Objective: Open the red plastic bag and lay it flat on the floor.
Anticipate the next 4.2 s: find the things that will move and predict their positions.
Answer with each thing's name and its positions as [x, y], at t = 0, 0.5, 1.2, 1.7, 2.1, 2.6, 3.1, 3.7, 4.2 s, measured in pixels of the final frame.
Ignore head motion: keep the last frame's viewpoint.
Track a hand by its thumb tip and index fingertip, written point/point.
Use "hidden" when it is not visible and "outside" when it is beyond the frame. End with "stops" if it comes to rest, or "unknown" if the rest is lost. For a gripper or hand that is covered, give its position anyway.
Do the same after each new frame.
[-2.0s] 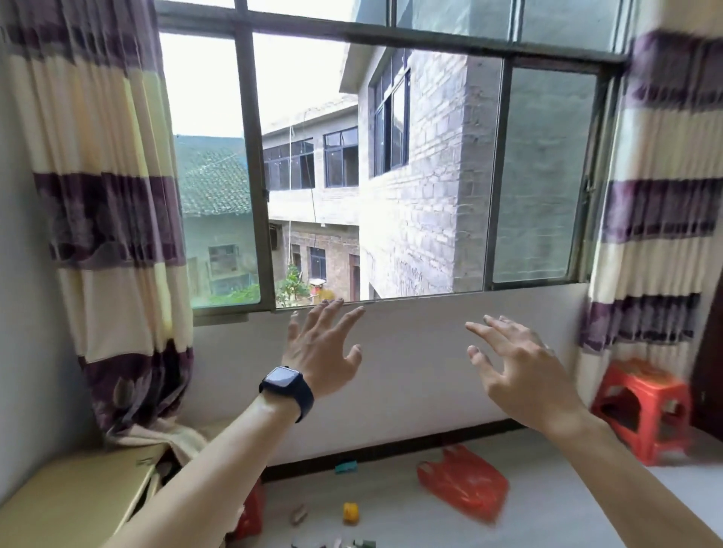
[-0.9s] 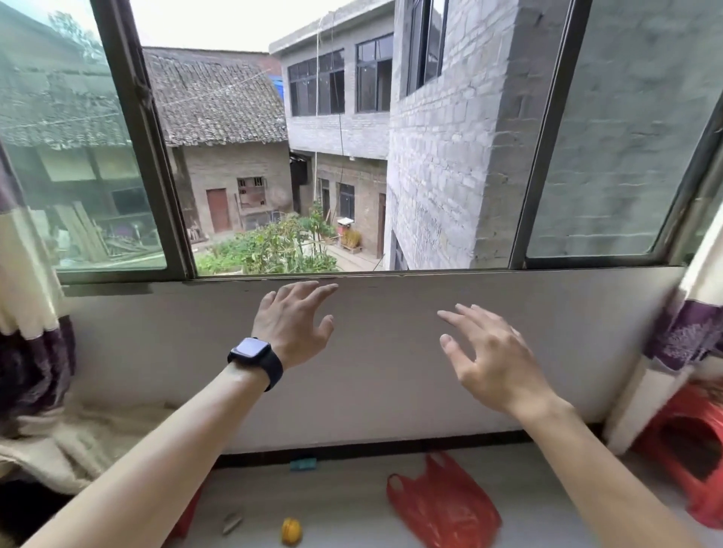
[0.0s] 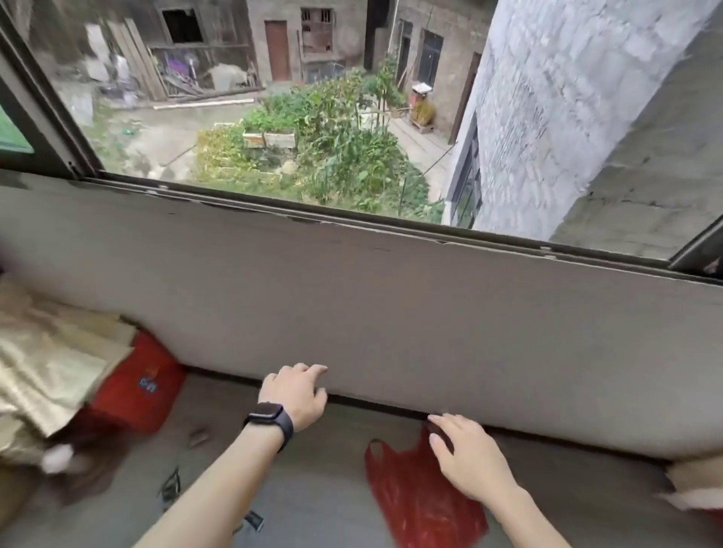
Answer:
red plastic bag: [424, 497] [424, 497] [424, 497] [403, 492] [325, 522] outside outside [328, 535] [376, 516]
left hand: [326, 386]/[329, 363] [347, 453]/[342, 435] [338, 498]/[337, 476] [334, 498]/[333, 480] [306, 473]/[304, 471] [284, 502]/[298, 514] [280, 537]/outside outside/[270, 523] [349, 501]/[344, 494]
right hand: [433, 433]/[429, 412] [410, 457]/[407, 445] [372, 478]/[389, 455] [358, 477]/[357, 466] [305, 501]/[307, 488] [329, 495]/[326, 474] [304, 526]/[291, 504] [333, 501]/[336, 494] [360, 503]/[358, 498]

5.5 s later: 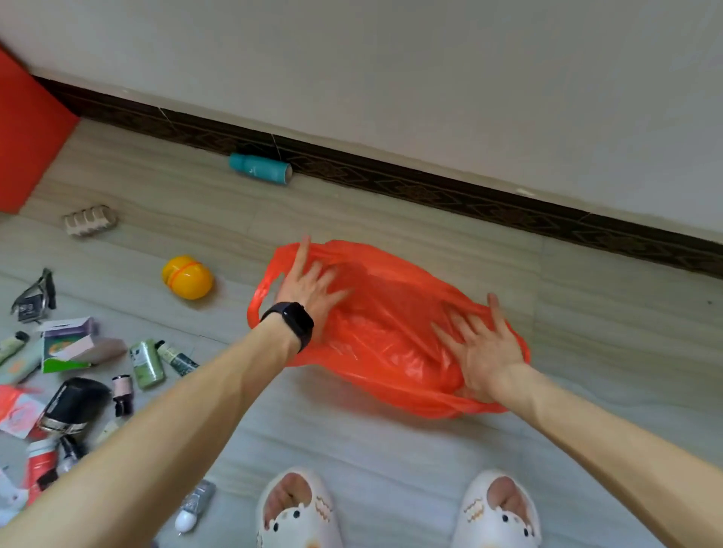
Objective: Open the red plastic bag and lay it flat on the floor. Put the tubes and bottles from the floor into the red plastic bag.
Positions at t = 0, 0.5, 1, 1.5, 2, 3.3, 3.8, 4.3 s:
red plastic bag: [390, 330] [380, 330] [376, 362] [369, 336] [374, 350] stops
white-handled brush: [160, 516] [160, 516] [160, 516] [160, 516] [160, 516] [164, 518] [145, 498] [54, 332]
silver tube with round white cap: [194, 505] [194, 505] [194, 505] [194, 505] [194, 505] [181, 515] [180, 483] [169, 295]
left hand: [336, 322]/[351, 284] [330, 331]/[345, 316] [335, 363]/[359, 295] [300, 339]/[330, 303] [202, 304]/[199, 256] outside/[104, 530] [93, 544]/[87, 529] outside
right hand: [447, 382]/[434, 314] [442, 354]/[430, 316] [424, 452]/[371, 379] [430, 350]/[405, 282] [294, 341]/[283, 296] [154, 524]/[146, 511] [167, 494]/[163, 484] [151, 335]/[164, 302]

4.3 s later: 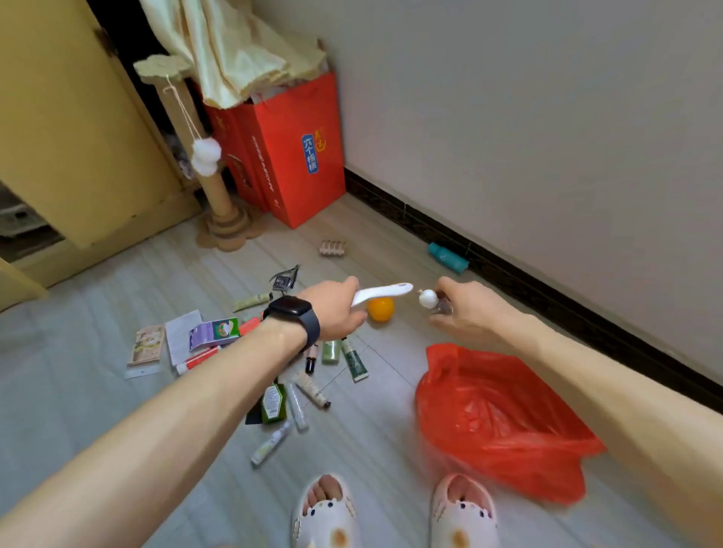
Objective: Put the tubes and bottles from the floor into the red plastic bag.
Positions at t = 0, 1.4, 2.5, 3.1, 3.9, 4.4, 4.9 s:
white-handled brush: [371, 295] [469, 414] stops
silver tube with round white cap: [435, 302] [514, 452] stops
clear spray bottle: [270, 445] hidden hidden [326, 357] [499, 434] stops
cream tube with black cap: [312, 390] hidden [310, 386] [374, 342] [511, 399] stops
left hand: [365, 309]/[352, 297] [435, 364]/[442, 343] [271, 454]/[289, 412] [324, 370]/[334, 328] [485, 423]/[497, 383] [403, 364]/[420, 334] [282, 413]/[279, 380]
right hand: [430, 315]/[440, 303] [489, 395]/[477, 363] [319, 408]/[314, 396] [388, 359]/[378, 357] [535, 453]/[527, 397] [481, 397]/[474, 356] [362, 364]/[348, 332]

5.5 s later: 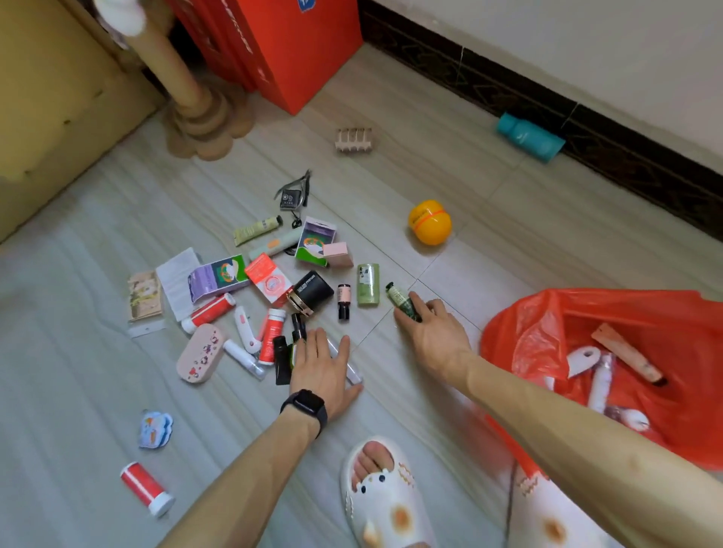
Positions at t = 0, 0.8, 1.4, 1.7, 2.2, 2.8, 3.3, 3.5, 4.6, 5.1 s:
slim translucent white tube: [345, 364] [604, 362] [587, 387] [587, 387] [587, 387] [587, 387] [587, 387] [587, 387] hidden hidden
dark green tube: [402, 302] [666, 386] [687, 409] hidden hidden hidden [674, 433] stops
green pump bottle: [298, 345] [298, 345] [298, 345] [298, 345] [298, 345] [313, 360] [352, 385] [435, 360] [564, 340] [564, 340]
small light green bottle: [368, 284] [368, 284] [368, 284] [368, 284] [368, 284] [367, 285] [487, 387] [653, 373] [607, 396] [607, 396]
left hand: [362, 378]/[341, 330] [644, 421]/[624, 358] [560, 376]/[594, 318] [475, 365]/[501, 306] [310, 431]/[300, 375] [317, 384]/[321, 347] [366, 416]/[368, 370] [435, 398]/[459, 347] [537, 415]/[543, 376] [505, 328]/[518, 275]
right hand: [420, 335]/[400, 307] [664, 416]/[668, 368] [702, 478]/[661, 429] [677, 446]/[635, 404] [416, 357]/[401, 323] [372, 311]/[356, 282] [495, 395]/[473, 368] [643, 377]/[635, 360] [618, 359]/[605, 347] [592, 374]/[572, 329]

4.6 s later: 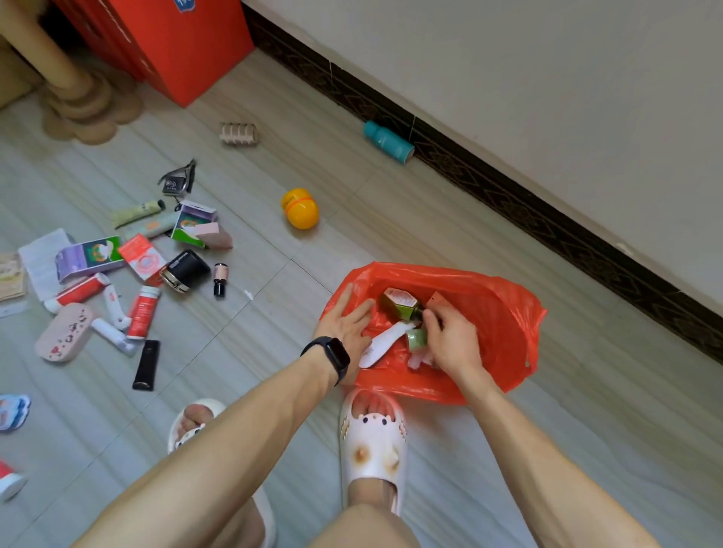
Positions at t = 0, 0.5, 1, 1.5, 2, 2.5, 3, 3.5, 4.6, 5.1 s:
black tube: [146, 365] [146, 365] [146, 365] [160, 354] [218, 341] [398, 319] [400, 351] stops
small pink bottle with black cap: [220, 279] [220, 279] [220, 279] [218, 283] [275, 338] [398, 344] hidden hidden hidden hidden
red tube with white cap: [8, 481] [8, 481] [8, 481] [8, 481] [8, 481] [8, 481] [8, 481] [8, 481] outside [122, 400]
red tube with white cap: [142, 313] [142, 313] [142, 313] [142, 313] [142, 313] [142, 313] [142, 313] [142, 313] [137, 309] [185, 318]
left hand: [362, 358]/[375, 330] [318, 281]/[332, 240] [140, 342]/[129, 311] [165, 368]/[163, 328] [203, 352]/[214, 323] [380, 331]/[376, 329] [355, 360]/[374, 316] [225, 311]/[237, 261] [3, 467]/outside [110, 422]/[97, 393]
right hand: [427, 312]/[424, 306] [387, 316]/[377, 284] [251, 312]/[236, 280] [235, 292]/[216, 285] [280, 334]/[283, 335] [428, 332]/[416, 337] [411, 349]/[415, 322] [304, 313]/[290, 278] [157, 336]/[115, 320] [161, 339]/[161, 330]

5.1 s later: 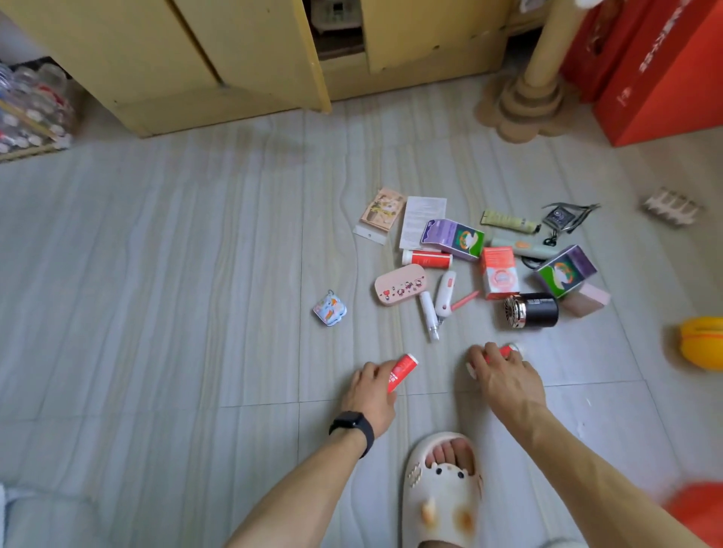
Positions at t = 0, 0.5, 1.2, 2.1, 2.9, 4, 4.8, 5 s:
red tube with white cap: [400, 372] [504, 325] outside outside hidden hidden hidden hidden
red tube with white cap: [500, 355] [629, 351] outside outside hidden hidden hidden hidden
white tube with clear cap: [429, 315] [429, 315] [429, 315] [429, 315] [429, 315] [419, 350] outside outside
black cylinder with metallic rim: [532, 311] [532, 311] [532, 311] [532, 311] [532, 311] [522, 402] outside outside
left hand: [391, 388]/[395, 355] [496, 327]/[499, 308] outside outside/[714, 538] [553, 328]/[550, 298] [435, 374]/[432, 348] outside outside
right hand: [480, 363]/[477, 350] [615, 338]/[617, 353] outside outside outside [510, 410]/[518, 372] outside outside

